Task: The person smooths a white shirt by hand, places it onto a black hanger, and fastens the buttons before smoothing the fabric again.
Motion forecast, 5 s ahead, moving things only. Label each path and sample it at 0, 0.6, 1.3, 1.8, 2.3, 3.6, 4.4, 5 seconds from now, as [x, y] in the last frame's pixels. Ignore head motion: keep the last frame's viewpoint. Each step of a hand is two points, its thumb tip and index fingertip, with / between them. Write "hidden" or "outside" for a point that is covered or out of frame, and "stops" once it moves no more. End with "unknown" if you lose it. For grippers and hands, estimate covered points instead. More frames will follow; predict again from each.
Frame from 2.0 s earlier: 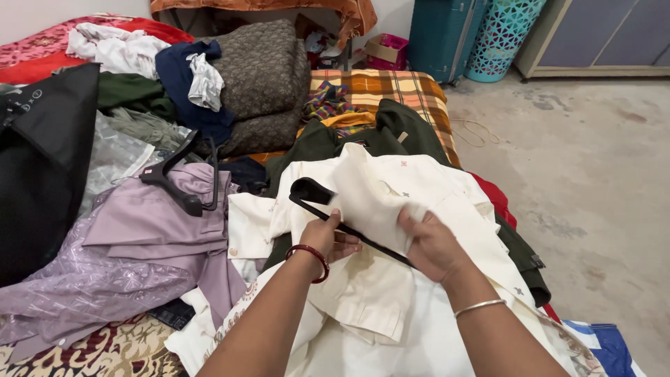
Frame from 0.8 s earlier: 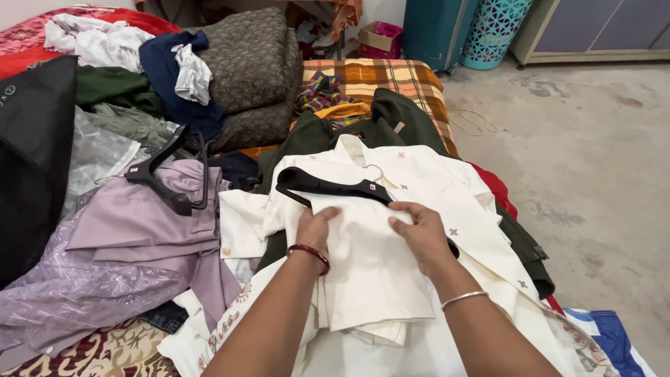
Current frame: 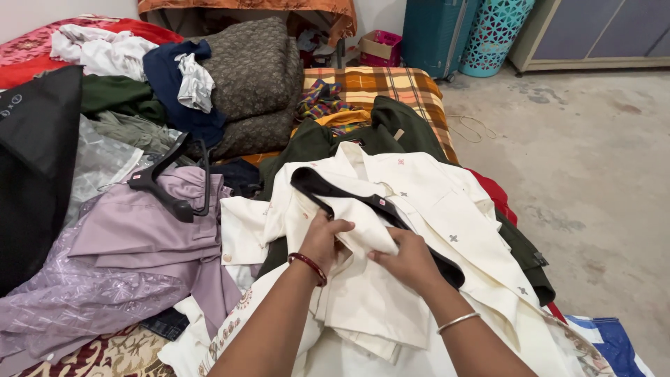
black plastic hanger: [375, 208] [393, 193] [381, 206] [384, 195] [407, 144] [437, 125] [436, 92] [411, 159]
cream white trousers: [368, 278] [365, 265] [362, 270] [361, 270] [355, 256] [351, 237] [361, 232] [353, 226]
left hand: [350, 223]/[345, 205] [327, 261]/[317, 251] [354, 247]/[338, 243] [361, 278]/[323, 247] [318, 269]/[316, 263] [304, 287]/[286, 268] [332, 273]/[304, 240] [384, 278]/[367, 238]
right hand: [368, 256]/[377, 233] [390, 214]/[395, 227] [378, 239]/[379, 229] [412, 233]/[418, 227] [434, 188]/[443, 173] [463, 169]/[472, 156] [462, 137]/[473, 120] [434, 200]/[441, 180]

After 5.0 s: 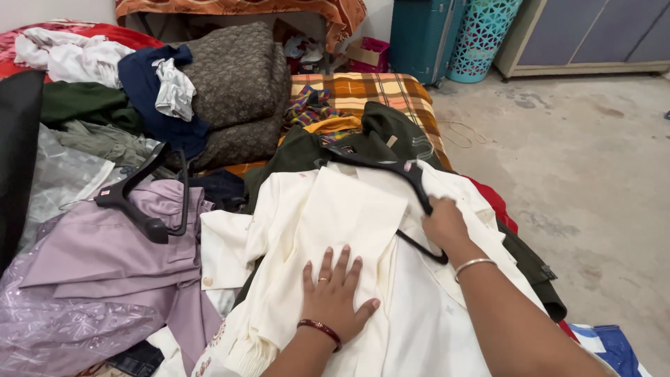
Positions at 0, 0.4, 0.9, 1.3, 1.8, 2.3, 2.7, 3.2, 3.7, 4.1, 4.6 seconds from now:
black plastic hanger: [401, 173] [397, 183] [383, 168] [382, 168] [382, 168] [381, 172] [385, 169] [377, 165] [401, 168] [395, 169] [401, 172]
cream white trousers: [340, 246] [339, 246] [340, 247] [336, 262] [334, 272] [354, 275] [360, 269] [358, 266] [378, 270] [387, 277] [383, 280]
white embroidered shirt: [417, 278] [417, 278] [417, 278] [417, 278] [417, 278] [417, 278] [417, 278] [417, 278] [417, 278] [311, 235] [306, 229]
left hand: [374, 304]/[355, 259] [352, 298]/[345, 284] [362, 310]/[345, 294] [315, 276]/[282, 253] [310, 291]/[258, 250] [330, 309]/[287, 277] [325, 302]/[276, 254] [333, 279]/[296, 227] [350, 278]/[343, 248] [343, 263]/[341, 262] [293, 235]/[287, 241]
right hand: [425, 215]/[432, 194] [431, 237]/[434, 228] [399, 219]/[411, 191] [378, 247]/[406, 225] [361, 279]/[389, 227] [388, 271]/[424, 221] [429, 224]/[446, 214] [429, 214]/[439, 205] [455, 226]/[464, 214] [445, 227]/[459, 213] [451, 237]/[465, 220]

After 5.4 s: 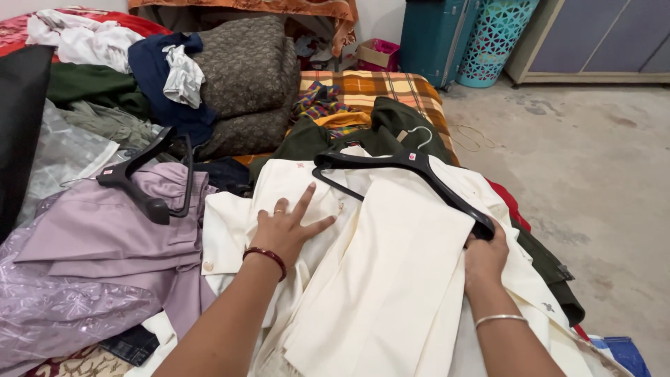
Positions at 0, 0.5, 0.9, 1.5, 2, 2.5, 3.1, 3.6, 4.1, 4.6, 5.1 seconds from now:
black plastic hanger: [408, 163] [415, 162] [397, 160] [365, 152] [356, 160] [350, 144] stops
cream white trousers: [389, 278] [401, 279] [391, 281] [379, 261] [390, 265] [379, 261] stops
white embroidered shirt: [319, 241] [318, 233] [315, 237] [315, 194] [319, 208] [311, 221] [325, 206] [328, 201] [338, 204] [344, 200] [337, 200]
left hand: [296, 232]/[326, 221] [274, 211]/[271, 166] [291, 211]/[299, 167] [315, 249]/[324, 219] [372, 273]/[351, 221] [362, 272]/[343, 228] [363, 268]/[344, 225] [361, 267]/[343, 225] [361, 264]/[343, 224] [362, 255]/[347, 216] [336, 232]/[334, 218]
right hand: [471, 236]/[483, 215] [478, 238]/[492, 218] [464, 231]/[475, 210] [436, 206]/[445, 190] [419, 202]/[428, 192] [434, 241]/[436, 223] [435, 223]/[435, 219] [473, 202]/[462, 188] [408, 219]/[402, 211] [370, 248]/[388, 225] [385, 220]/[390, 190]

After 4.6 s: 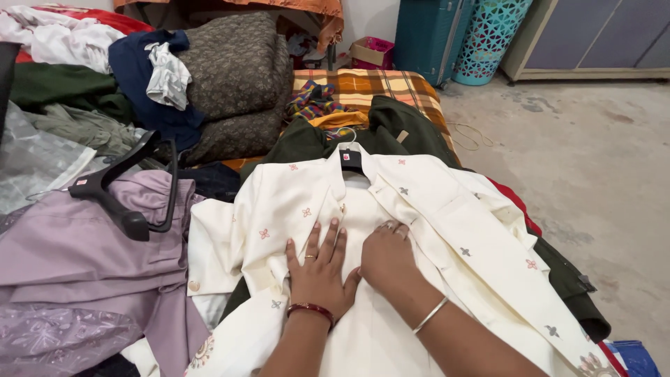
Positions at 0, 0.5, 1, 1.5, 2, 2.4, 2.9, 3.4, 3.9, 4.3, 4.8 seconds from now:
cream white trousers: [372, 314] [372, 314] [372, 314] [402, 264] [386, 269] [382, 262] [391, 261] [391, 269] [405, 280] [386, 279] [386, 279]
white embroidered shirt: [340, 215] [332, 213] [336, 214] [335, 235] [329, 238] [333, 236] [333, 236] [333, 236] [333, 236] [348, 230] [369, 221]
left hand: [360, 270]/[343, 228] [331, 245]/[329, 230] [334, 253]/[336, 227] [419, 361]/[406, 264] [401, 340]/[431, 295] [413, 354]/[434, 288] [389, 327]/[434, 284] [426, 338]/[408, 321] [397, 307]/[389, 265] [340, 254]/[340, 235] [365, 243]/[354, 208]
right hand: [368, 260]/[386, 235] [382, 229]/[387, 197] [383, 223]/[393, 203] [431, 229]/[433, 207] [428, 223]/[432, 208] [429, 206]/[432, 196] [427, 218]/[425, 204] [429, 220]/[426, 208] [420, 208]/[418, 199] [419, 228]/[403, 207] [391, 225]/[394, 221]

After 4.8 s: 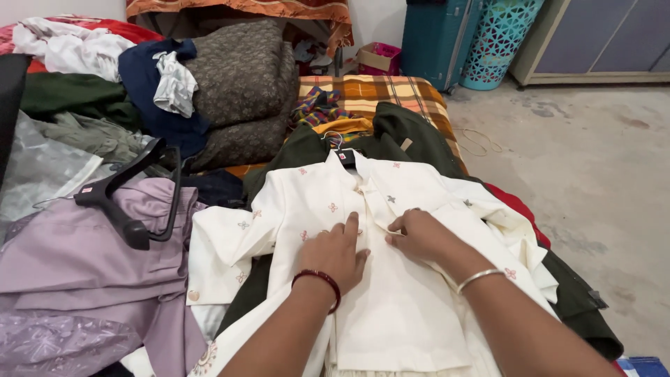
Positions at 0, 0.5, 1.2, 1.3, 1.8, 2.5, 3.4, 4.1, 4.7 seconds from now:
white embroidered shirt: [366, 230] [358, 233] [370, 227] [369, 226] [372, 227] [374, 235] [367, 237] [371, 240] [377, 244]
left hand: [362, 253]/[352, 216] [359, 201]/[353, 189] [364, 188]/[362, 188] [363, 189]/[361, 189] [358, 191]/[353, 192] [363, 189]/[358, 197] [354, 201]/[346, 199] [363, 241]/[360, 238] [375, 238]/[373, 236]
right hand: [390, 234]/[394, 229] [361, 205]/[369, 191] [375, 186]/[368, 185] [375, 186]/[368, 184] [369, 192]/[362, 188] [365, 193]/[369, 197] [365, 195]/[368, 192] [389, 243]/[387, 233] [384, 235]/[384, 228]

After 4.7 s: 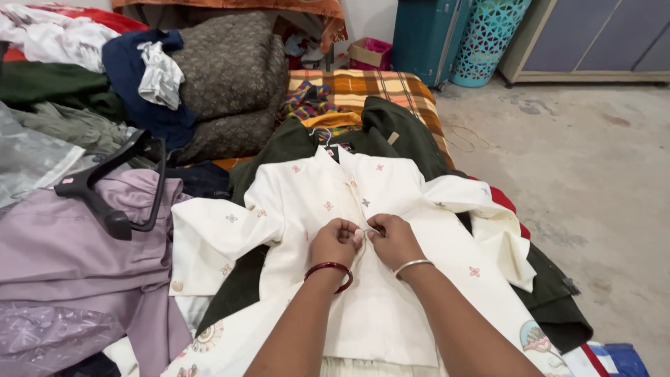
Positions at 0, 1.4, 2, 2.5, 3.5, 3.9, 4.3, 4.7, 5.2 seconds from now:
white embroidered shirt: [361, 241] [363, 245] [362, 243] [362, 246] [370, 238] [368, 244] [369, 241] [370, 245] [374, 249]
left hand: [360, 235]/[358, 233] [360, 231]/[358, 241] [354, 232]/[354, 233] [365, 248]/[350, 240] [351, 254]/[344, 262] [364, 291]/[351, 276] [360, 279]/[367, 253] [362, 279]/[362, 272] [377, 282]/[379, 280]
right hand: [369, 232]/[369, 225] [366, 240]/[369, 242] [367, 234]/[370, 234] [364, 240]/[371, 244] [395, 256]/[407, 256] [405, 288]/[406, 270] [390, 281]/[396, 267] [391, 287]/[394, 279] [389, 281]/[390, 276]

